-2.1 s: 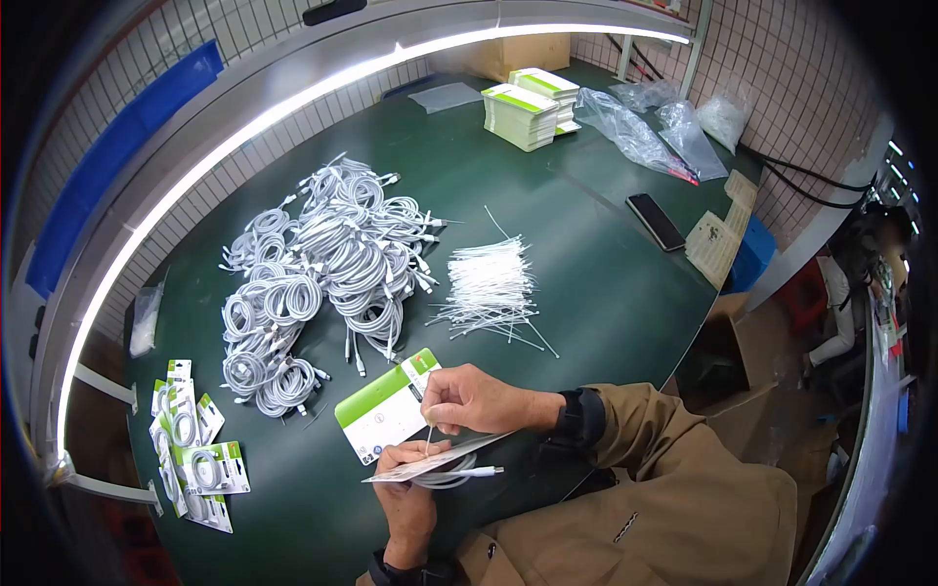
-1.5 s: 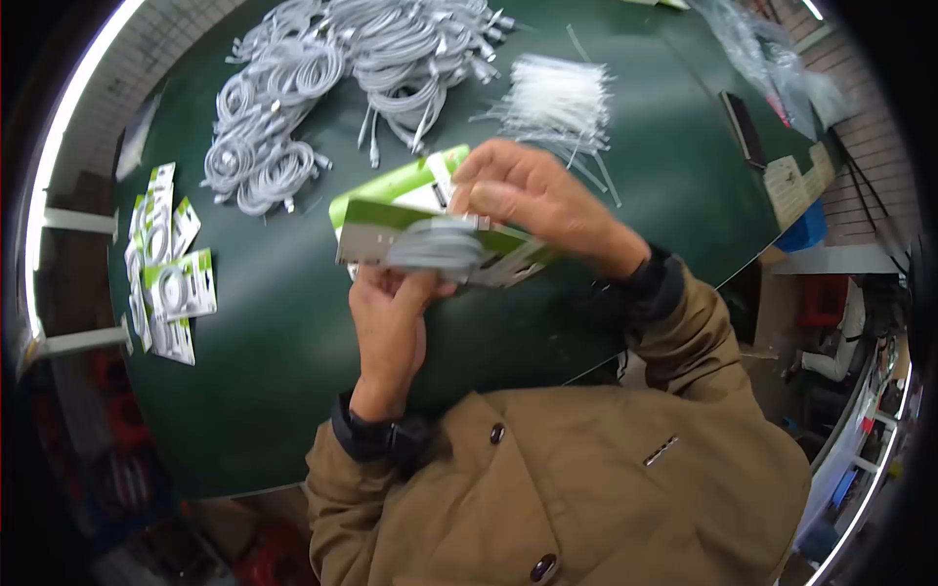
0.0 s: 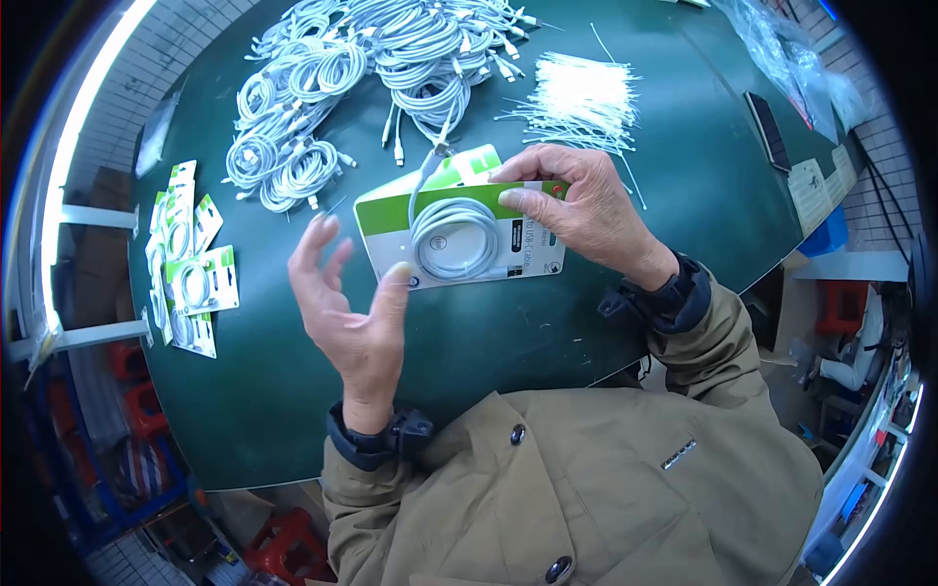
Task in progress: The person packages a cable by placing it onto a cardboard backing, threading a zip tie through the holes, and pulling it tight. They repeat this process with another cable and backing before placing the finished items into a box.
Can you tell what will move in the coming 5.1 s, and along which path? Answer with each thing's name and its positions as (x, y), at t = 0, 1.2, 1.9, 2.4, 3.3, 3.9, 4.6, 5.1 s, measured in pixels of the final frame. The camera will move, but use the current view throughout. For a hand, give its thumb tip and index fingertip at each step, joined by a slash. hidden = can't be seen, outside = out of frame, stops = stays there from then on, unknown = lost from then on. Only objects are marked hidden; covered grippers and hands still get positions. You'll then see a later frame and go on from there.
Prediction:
green and white cardboard backing: (462, 234) (467, 257) (468, 262) (468, 260) (491, 259) (490, 264) (529, 267) (528, 271)
coiled white USB cable: (454, 239) (461, 262) (466, 270) (468, 272) (473, 276) (473, 278) (514, 280) (513, 282)
white zip tie: hidden hidden hidden hidden (464, 247) (464, 246) (504, 242) (501, 243)
white zip tie: hidden hidden hidden hidden hidden hidden (601, 113) (524, 160)
left hand: (401, 260)/(324, 220) (432, 275)/(446, 229) (441, 275)/(444, 254) (448, 282)/(447, 265) (441, 291)/(443, 272) (444, 291)/(446, 274) (485, 288)/(491, 273) (482, 291)/(488, 277)
right hand: (507, 199)/(498, 182) (481, 249)/(495, 234) (488, 254)/(501, 240) (500, 255)/(508, 248) (569, 148)/(569, 135) (573, 141)/(578, 138) (582, 110)/(584, 106) (526, 158)/(520, 172)

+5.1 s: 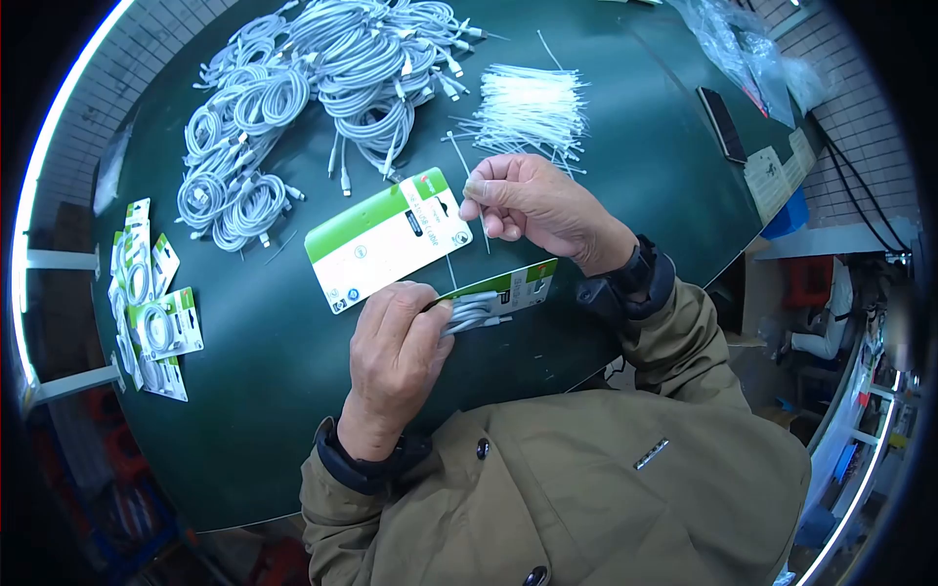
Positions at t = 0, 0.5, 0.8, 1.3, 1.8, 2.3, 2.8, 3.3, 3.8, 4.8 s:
green and white cardboard backing: (481, 299) (474, 300) (473, 300) (482, 301) (484, 296) (484, 297) (484, 296) (485, 301) (484, 298) (454, 306)
coiled white USB cable: (467, 312) (462, 312) (461, 313) (464, 315) (467, 308) (467, 310) (468, 310) (470, 314) (471, 312) (442, 324)
white zip tie: (471, 185) (459, 198) (460, 194) (462, 199) (451, 215) (445, 232) (444, 249) (455, 273) (460, 291) (438, 282)
left hand: (437, 322)/(441, 310) (435, 322)/(436, 311) (435, 322)/(436, 311) (436, 324)/(437, 313) (440, 314)/(439, 304) (438, 311)/(440, 308) (440, 311)/(440, 309) (444, 319)/(444, 312) (440, 319)/(445, 309) (421, 322)/(415, 306)
right hand: (472, 183)/(467, 197) (458, 197)/(459, 213) (461, 192)/(461, 212) (455, 207)/(451, 211) (443, 223)/(444, 222) (441, 242)/(446, 244) (440, 261)/(442, 260) (444, 253)/(441, 263) (445, 258)/(447, 267) (476, 210)/(462, 191)

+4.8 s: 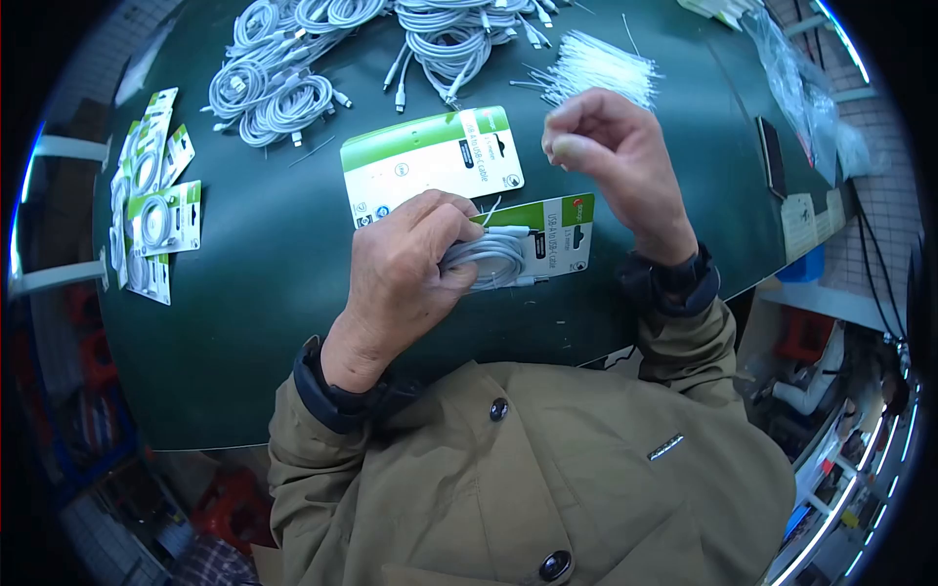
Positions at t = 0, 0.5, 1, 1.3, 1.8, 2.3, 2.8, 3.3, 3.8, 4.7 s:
green and white cardboard backing: (501, 243) (483, 258) (481, 261) (479, 262) (483, 269) (489, 274) (488, 273) (486, 272) (483, 269) (458, 259)
coiled white USB cable: (484, 259) (476, 260) (476, 259) (472, 259) (479, 266) (485, 271) (483, 271) (481, 270) (477, 267) (451, 258)
white zip tie: (490, 214) (468, 209) (471, 201) (468, 199) (461, 212) (468, 216) (469, 215) (464, 213) (475, 237) (451, 236)
left hand: (458, 254)/(461, 233) (454, 243)/(456, 219) (450, 244)/(452, 224) (448, 243)/(450, 222) (453, 246)/(457, 232) (461, 252)/(463, 238) (462, 251)/(463, 239) (455, 250)/(463, 233) (468, 245)/(468, 231) (423, 241)/(439, 222)
right hand: (554, 148)/(543, 126) (476, 222)/(482, 205) (482, 244)/(469, 209) (482, 239)/(462, 202) (467, 223)/(475, 212) (467, 208)/(473, 198) (468, 202)/(476, 195) (471, 206)/(465, 200) (503, 254)/(477, 248) (475, 242)/(469, 242)

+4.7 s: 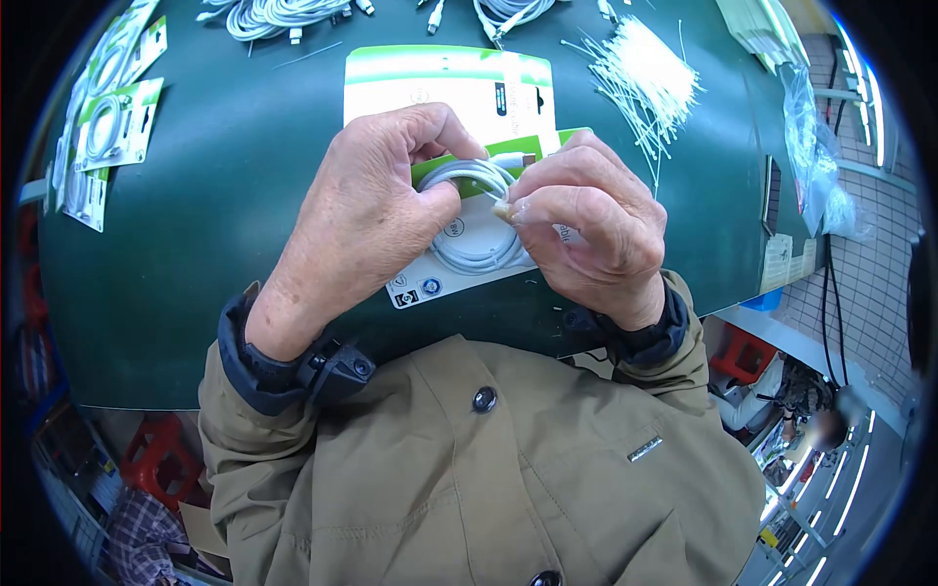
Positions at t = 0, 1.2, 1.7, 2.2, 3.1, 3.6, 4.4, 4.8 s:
green and white cardboard backing: (481, 220) (483, 221) (490, 217) (514, 207) (541, 232) (551, 233) (560, 241) (573, 242)
coiled white USB cable: (472, 217) (471, 218) (473, 222) (478, 215) (503, 242) (528, 236) (535, 246) (558, 257)
white zip tie: (490, 190) (485, 186) (478, 186) (472, 174) (508, 161) (524, 170) (512, 179) (513, 179)
left hand: (440, 187)/(465, 168) (444, 188)/(467, 172) (452, 192)/(475, 171) (441, 183)/(479, 156) (459, 212)/(502, 185) (496, 230)/(551, 197) (530, 250)/(551, 212) (532, 244)/(565, 215)
right hand: (512, 204)/(522, 204) (496, 224)/(499, 220) (499, 231)/(494, 222) (644, 93)/(645, 83) (517, 189)/(524, 157) (546, 172)/(526, 172) (530, 181)/(526, 180) (540, 169)/(526, 167)

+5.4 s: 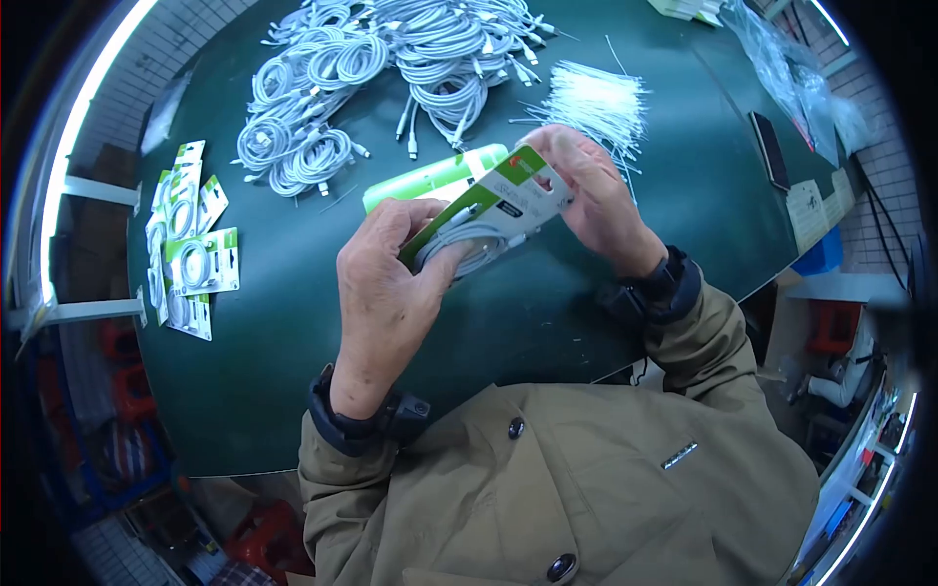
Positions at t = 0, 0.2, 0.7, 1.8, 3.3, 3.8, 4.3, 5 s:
green and white cardboard backing: (484, 217) (479, 192) (493, 206) (494, 211) (499, 212) (490, 242) stops
coiled white USB cable: (465, 246) (466, 233) (496, 235) (489, 239) (483, 239) (484, 252) (479, 239) (491, 245)
left hand: (454, 247)/(441, 211) (456, 226)/(436, 197) (461, 233)/(465, 214) (480, 219)/(476, 190) (459, 237)/(443, 198) (459, 249)/(462, 225) (445, 243)/(449, 222) (463, 238)/(476, 218)
right hand: (553, 139)/(519, 155) (527, 172)/(500, 159) (512, 182)/(488, 169) (506, 194)/(488, 172) (526, 164)/(542, 114) (505, 226)/(507, 207) (502, 217)/(508, 197) (494, 231)/(480, 195)

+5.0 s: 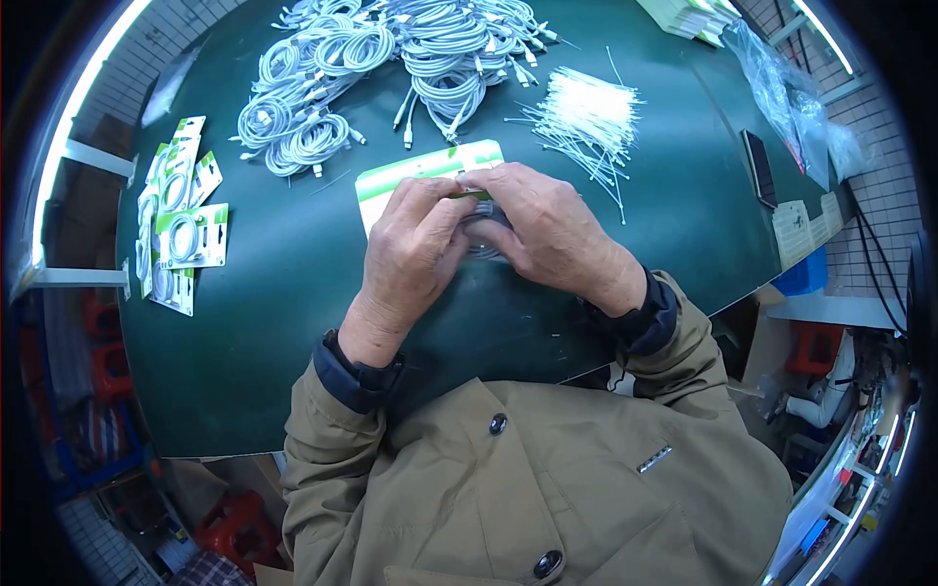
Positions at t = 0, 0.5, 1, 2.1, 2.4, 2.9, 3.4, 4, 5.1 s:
green and white cardboard backing: (478, 223) (471, 203) (464, 207) (475, 224) (478, 222) (477, 226) (472, 222) (473, 223) (350, 168)
coiled white USB cable: (478, 231) (470, 205) (467, 204) (471, 220) (475, 221) (472, 226) (470, 218) (471, 220) (369, 168)
left hand: (451, 224)/(465, 204) (450, 196)/(386, 149) (454, 194)/(442, 167) (455, 203)/(442, 178) (466, 214)/(444, 181) (456, 218)/(434, 193) (454, 200)/(402, 164) (452, 196)/(454, 181) (340, 188)/(332, 165)
right hand: (481, 218)/(471, 182) (497, 196)/(481, 153) (488, 196)/(475, 160) (488, 202)/(473, 176) (487, 205)/(476, 179) (484, 209)/(478, 183) (491, 204)/(484, 176) (488, 207)/(481, 182) (573, 156)/(571, 148)

